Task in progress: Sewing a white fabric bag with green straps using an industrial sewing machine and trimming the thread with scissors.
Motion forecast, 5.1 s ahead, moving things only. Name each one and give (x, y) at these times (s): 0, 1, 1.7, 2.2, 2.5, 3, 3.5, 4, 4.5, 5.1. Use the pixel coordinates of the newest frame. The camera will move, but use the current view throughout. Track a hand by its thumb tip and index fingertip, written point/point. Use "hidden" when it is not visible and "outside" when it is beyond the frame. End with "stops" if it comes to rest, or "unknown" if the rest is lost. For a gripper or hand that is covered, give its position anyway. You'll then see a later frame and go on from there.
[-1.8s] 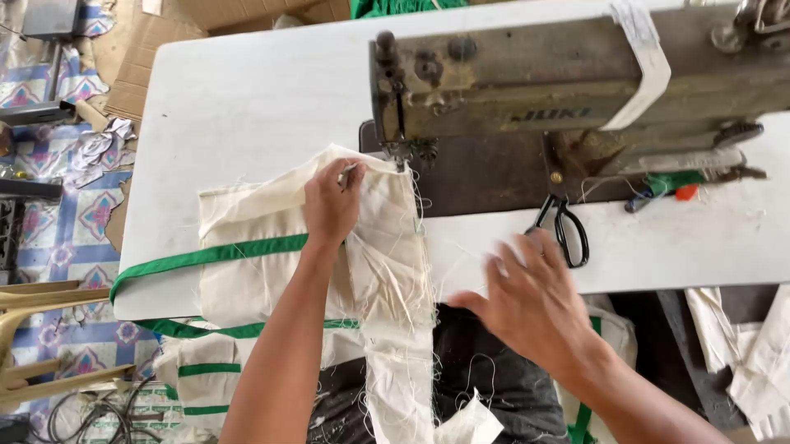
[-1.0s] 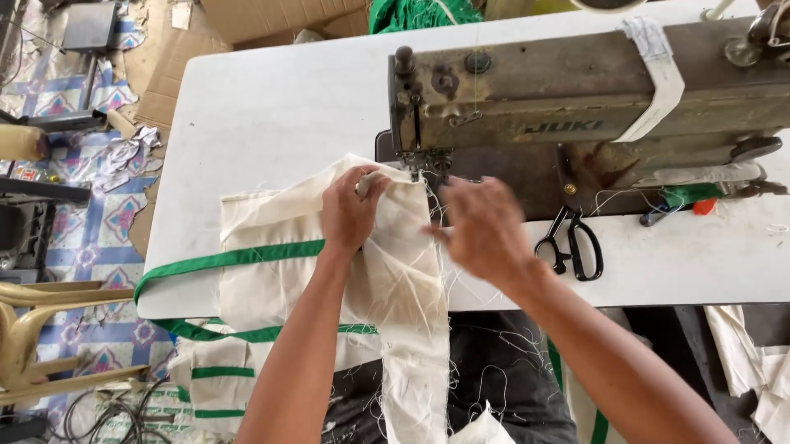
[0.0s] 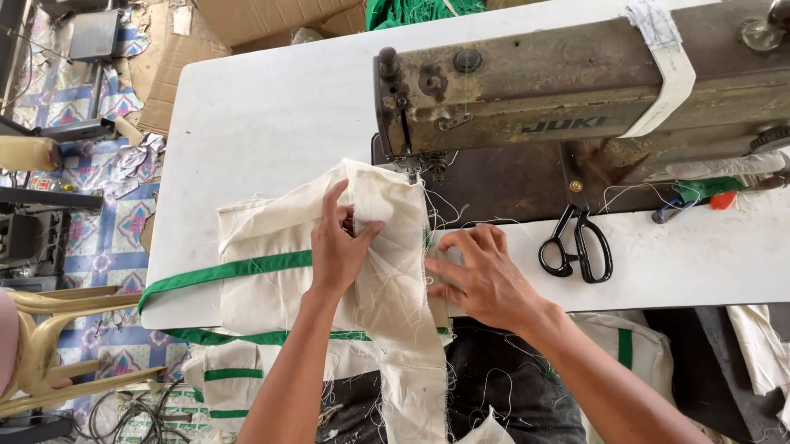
white fabric bag with green straps: (333, 265) (332, 266) (331, 267) (326, 265) (330, 260) (320, 246) (316, 241) (318, 236) (317, 219) (323, 244)
left hand: (378, 224)/(344, 182) (389, 228)/(356, 188) (387, 230)/(357, 189) (370, 193)/(350, 157) (390, 185)/(357, 152) (393, 178)/(361, 135) (390, 181)/(372, 145) (383, 176)/(378, 146) (382, 153)/(379, 129) (385, 252)/(384, 215)
right hand: (425, 290)/(435, 270) (441, 281)/(454, 266) (445, 258)/(413, 244) (424, 260)/(413, 257) (419, 260)/(414, 258) (411, 260)/(407, 255) (414, 248)/(413, 250) (417, 245)/(408, 239) (424, 224)/(408, 217) (468, 250)/(471, 197)

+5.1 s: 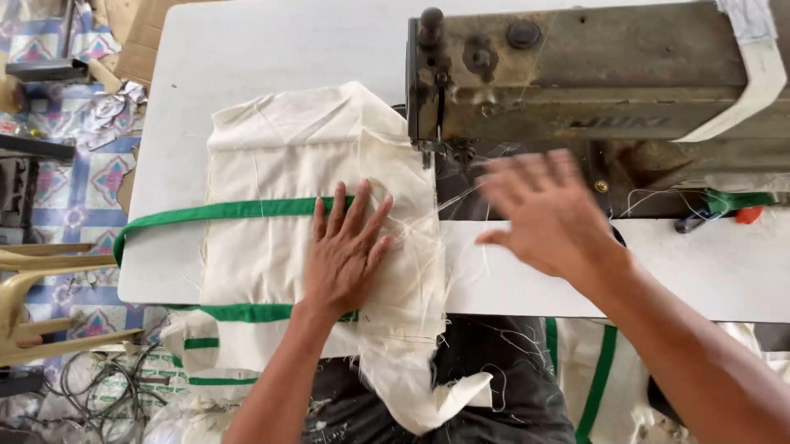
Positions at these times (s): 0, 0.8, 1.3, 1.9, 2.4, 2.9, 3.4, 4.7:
white fabric bag with green straps: (323, 224) (315, 237) (316, 243) (311, 240) (310, 247) (308, 260) (320, 249) (319, 260)
left hand: (391, 238)/(392, 197) (388, 247)/(381, 201) (391, 250)/(383, 203) (389, 251)/(381, 205) (383, 253)/(377, 205) (429, 388)/(396, 342) (354, 375)/(361, 353) (402, 406)/(404, 378)
right hand: (479, 242)/(488, 185) (416, 326)/(420, 320) (541, 387)/(528, 391) (400, 374)/(394, 372) outside (429, 332)/(441, 264) (476, 400)/(508, 426) unknown

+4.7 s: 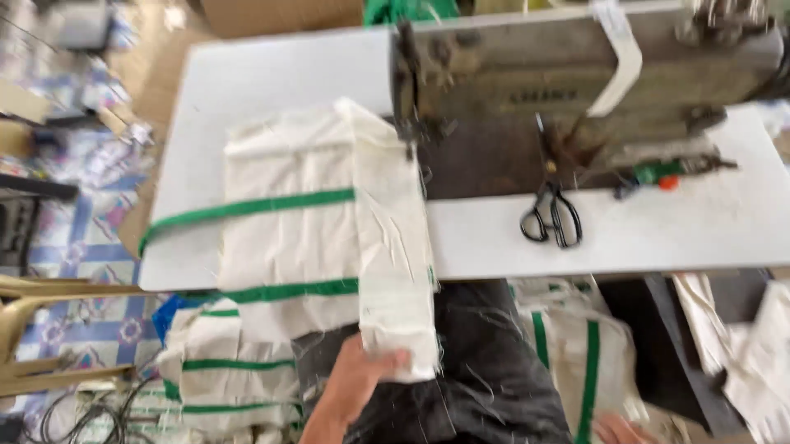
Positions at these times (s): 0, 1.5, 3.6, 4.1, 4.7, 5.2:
left hand: (404, 343)/(404, 327) (396, 371)/(395, 347) unknown

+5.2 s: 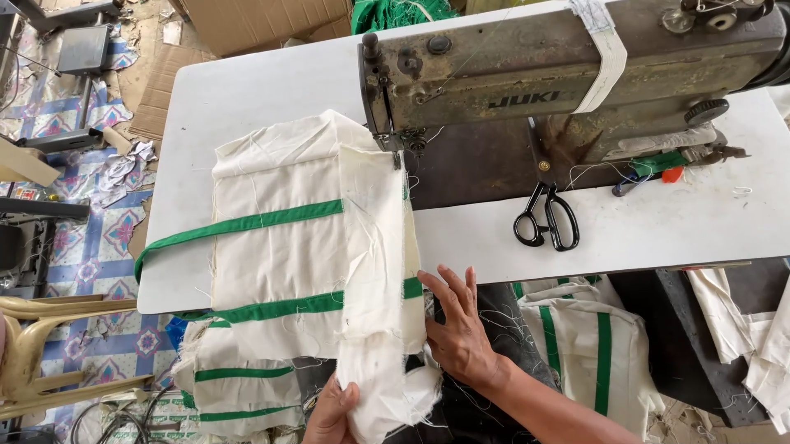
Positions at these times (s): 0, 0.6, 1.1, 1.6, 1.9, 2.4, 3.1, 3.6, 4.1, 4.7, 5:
white fabric bag with green straps: (314, 239) (317, 238) (315, 237) (303, 225) (305, 214) (307, 184) (309, 178) (313, 179) (312, 201) (309, 176) (312, 170)
left hand: (357, 382)/(365, 351) (394, 392)/(381, 360) (403, 385)/(404, 362) (377, 239)/(378, 217) (388, 227)/(390, 196) (386, 195)/(389, 168) (382, 179)/(383, 159) (234, 238)/(195, 228) (150, 322)/(139, 313) (316, 232)/(300, 191) (396, 295)/(375, 242)
right hand: (430, 321)/(436, 335) (423, 323)/(420, 328) (419, 316)/(430, 331) (412, 304)/(413, 317) (405, 301)/(412, 321) (404, 258)/(418, 282) (414, 247)/(411, 260) (415, 239)/(418, 257) (420, 247)/(417, 264) (408, 250)/(409, 263) (415, 252)/(414, 267)

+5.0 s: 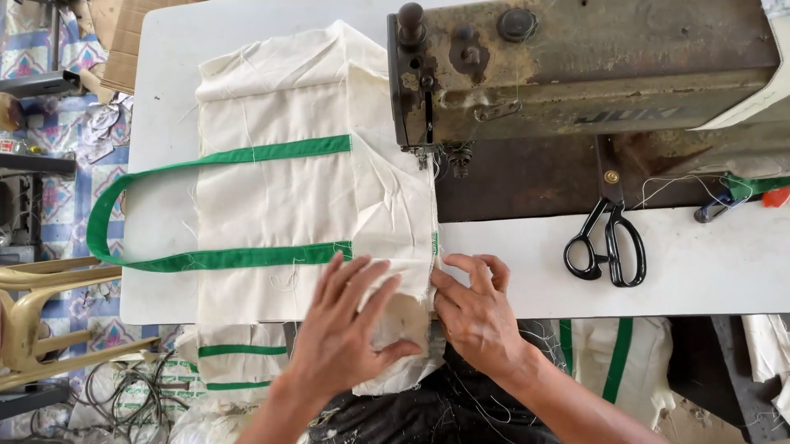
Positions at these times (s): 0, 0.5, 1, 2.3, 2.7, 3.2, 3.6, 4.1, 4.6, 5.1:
white fabric bag with green straps: (316, 181) (317, 182) (320, 181) (311, 118) (316, 113) (315, 121) (317, 121) (321, 119) (324, 115) (321, 109)
left hand: (422, 353)/(396, 280) (403, 314)/(407, 310) (415, 322)/(412, 318) (405, 184)/(406, 174) (428, 242)/(417, 215) (422, 233)/(411, 218) (412, 225)/(411, 222) (404, 216)/(411, 228) (419, 227)/(418, 226) (412, 235)/(419, 221)
right hand: (445, 290)/(442, 305) (439, 293)/(440, 301) (439, 294)/(436, 302) (428, 215)/(429, 222) (433, 228)/(434, 228) (448, 217)/(431, 217) (438, 238)/(438, 226) (435, 266)/(436, 222) (437, 271)/(436, 224) (435, 268)/(445, 227)

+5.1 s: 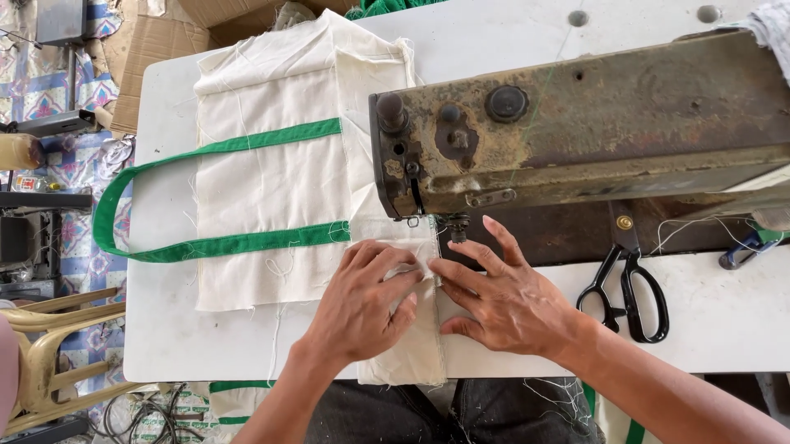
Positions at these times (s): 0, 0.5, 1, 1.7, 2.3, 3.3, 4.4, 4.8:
white fabric bag with green straps: (312, 166) (309, 162) (311, 160) (313, 132) (320, 133) (317, 136) (308, 132) (308, 131)
left hand: (411, 293)/(419, 277) (401, 296)/(426, 268) (400, 286)/(421, 249) (390, 253)/(394, 240) (406, 236)/(408, 233) (423, 251)/(425, 236) (397, 279)/(416, 240) (397, 275)/(417, 237)
right hand: (436, 331)/(446, 281) (432, 325)/(439, 277) (432, 331)/(435, 275) (427, 292)/(433, 245) (427, 302)/(440, 247) (427, 308)/(433, 242) (424, 301)/(434, 248) (429, 297)/(436, 246)

